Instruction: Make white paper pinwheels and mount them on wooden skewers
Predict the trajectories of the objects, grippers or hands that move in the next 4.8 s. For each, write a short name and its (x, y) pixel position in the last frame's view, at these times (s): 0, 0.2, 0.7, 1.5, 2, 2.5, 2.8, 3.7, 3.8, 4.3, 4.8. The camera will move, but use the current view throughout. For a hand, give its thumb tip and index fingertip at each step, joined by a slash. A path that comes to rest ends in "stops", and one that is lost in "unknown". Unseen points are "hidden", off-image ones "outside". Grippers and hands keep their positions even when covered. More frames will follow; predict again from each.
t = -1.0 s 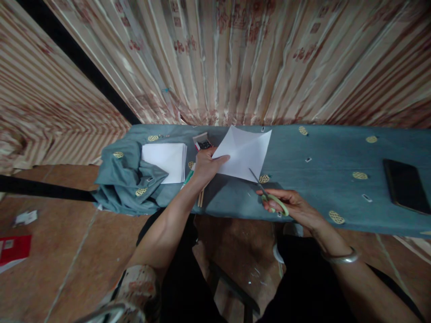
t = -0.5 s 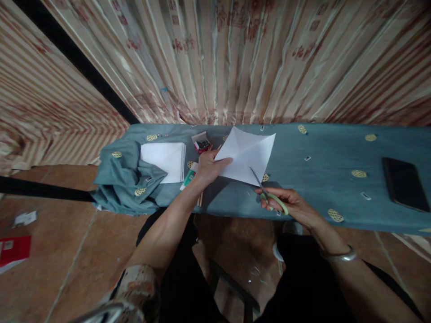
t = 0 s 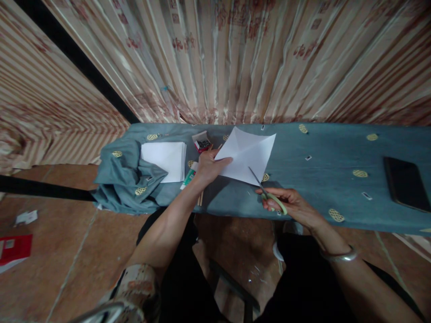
creased white paper square: (245, 155) (245, 155) (248, 157) (250, 160) (252, 162) (251, 162) (250, 162) (264, 190) (265, 191) (282, 156) (255, 155)
green-handled scissors: (265, 193) (264, 192) (265, 192) (266, 192) (268, 193) (267, 192) (266, 193) (306, 171) (295, 179) (303, 164) (285, 162)
left hand: (232, 160)/(229, 158) (232, 160)/(229, 158) (235, 162)/(232, 160) (236, 166)/(234, 163) (239, 169)/(237, 166) (238, 169)/(237, 166) (239, 169)/(237, 166) (247, 186)/(247, 186) (249, 187)/(248, 187) (262, 173)/(244, 156) (259, 170)/(253, 162)
right hand: (265, 201)/(254, 193) (265, 202)/(255, 192) (264, 203)/(255, 194) (264, 201)/(259, 195) (263, 201)/(258, 195) (263, 201)/(260, 199) (263, 201)/(260, 200) (287, 185)/(294, 166) (283, 184)/(288, 169) (287, 170)/(293, 160) (268, 170)/(272, 164)

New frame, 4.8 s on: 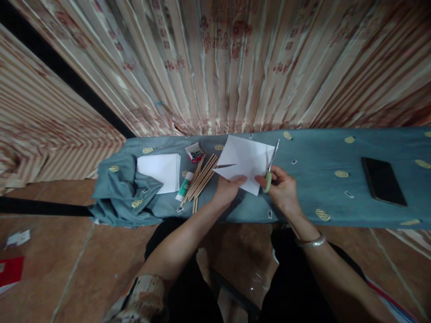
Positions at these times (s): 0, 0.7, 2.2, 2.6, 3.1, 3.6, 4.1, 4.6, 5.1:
creased white paper square: (243, 163) (238, 149) (242, 154) (241, 153) (239, 153) (239, 152) (241, 155) (241, 155) (244, 157)
green-handled scissors: (270, 169) (252, 204) (253, 203) (252, 202) (252, 201) (252, 200) stops
left hand: (248, 177)/(243, 169) (242, 163)/(231, 152) (246, 168)/(238, 156) (245, 167)/(236, 154) (242, 164)/(233, 154) (239, 168)/(235, 159) (241, 170)/(236, 163) (242, 171)/(237, 164) (245, 173)/(239, 169)
right hand: (255, 177)/(260, 171) (245, 214)/(240, 208) (246, 210)/(241, 206) (244, 211)/(241, 206) (244, 209)/(241, 205) (244, 210)/(242, 204) (244, 210)/(243, 203) (245, 207)/(244, 204) (246, 206)/(245, 204)

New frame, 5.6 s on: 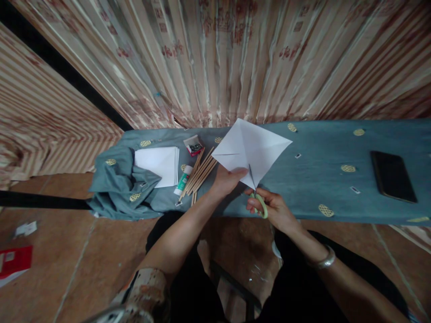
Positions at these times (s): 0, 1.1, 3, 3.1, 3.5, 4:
creased white paper square: (248, 153) (253, 154) (239, 147) (243, 152) (253, 165) (255, 174)
green-handled scissors: (256, 192) (258, 189) (256, 194) (264, 200) (306, 166) (292, 168)
left hand: (248, 171)/(243, 164) (251, 174)/(247, 172) (240, 164)/(234, 154) unknown
right hand: (247, 200)/(245, 197) (250, 196)/(249, 196) (252, 207)/(249, 202) (261, 209)/(259, 208) (300, 167)/(291, 169) (276, 176)/(280, 171)

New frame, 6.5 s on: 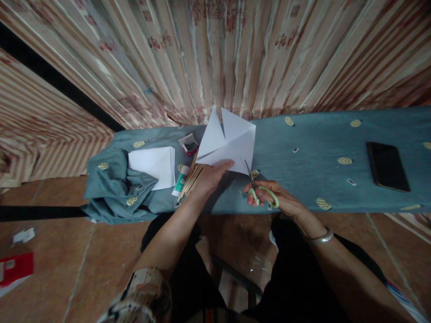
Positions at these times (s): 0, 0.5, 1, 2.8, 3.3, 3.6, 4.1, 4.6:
creased white paper square: (228, 144) (228, 145) (227, 145) hidden (233, 150) (238, 153) stops

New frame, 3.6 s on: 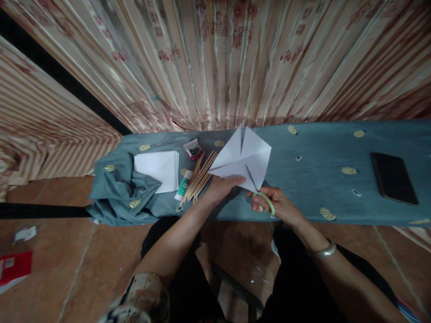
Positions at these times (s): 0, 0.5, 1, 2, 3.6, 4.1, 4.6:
creased white paper square: (242, 160) (242, 160) (243, 161) (230, 156) (245, 172) (225, 152) (229, 153)
green-handled scissors: (259, 192) (258, 192) (259, 192) (277, 190) (278, 171) (256, 196) (246, 199)
left hand: (245, 180)/(242, 178) (246, 180)/(242, 179) (247, 182)/(242, 182) (232, 167)/(230, 154) (250, 182)/(244, 171) (230, 162)/(221, 153) (234, 163)/(223, 152)
right hand: (251, 198)/(249, 200) (250, 198)/(249, 200) (250, 199)/(250, 200) (273, 198)/(266, 199) (260, 179)/(266, 176) (248, 202)/(246, 201) (239, 206)/(238, 209)

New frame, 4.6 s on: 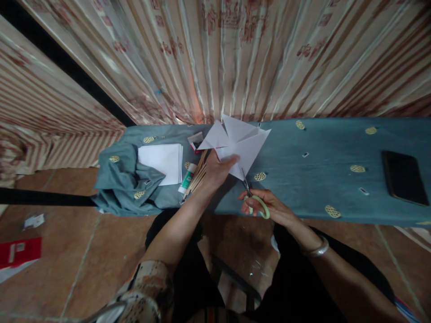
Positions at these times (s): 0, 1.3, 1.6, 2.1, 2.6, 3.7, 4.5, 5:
creased white paper square: (234, 146) (235, 147) (234, 147) (233, 146) (240, 151) (244, 154) stops
green-handled scissors: (250, 194) (250, 193) (249, 193) (249, 191) (251, 189) (253, 187) stops
left hand: (240, 157)/(228, 145) (240, 157)/(230, 152) (239, 157)/(229, 150) (235, 155)/(230, 150) (238, 163)/(233, 154) (243, 167)/(236, 161) (244, 168)/(239, 163) (245, 170)/(240, 166)

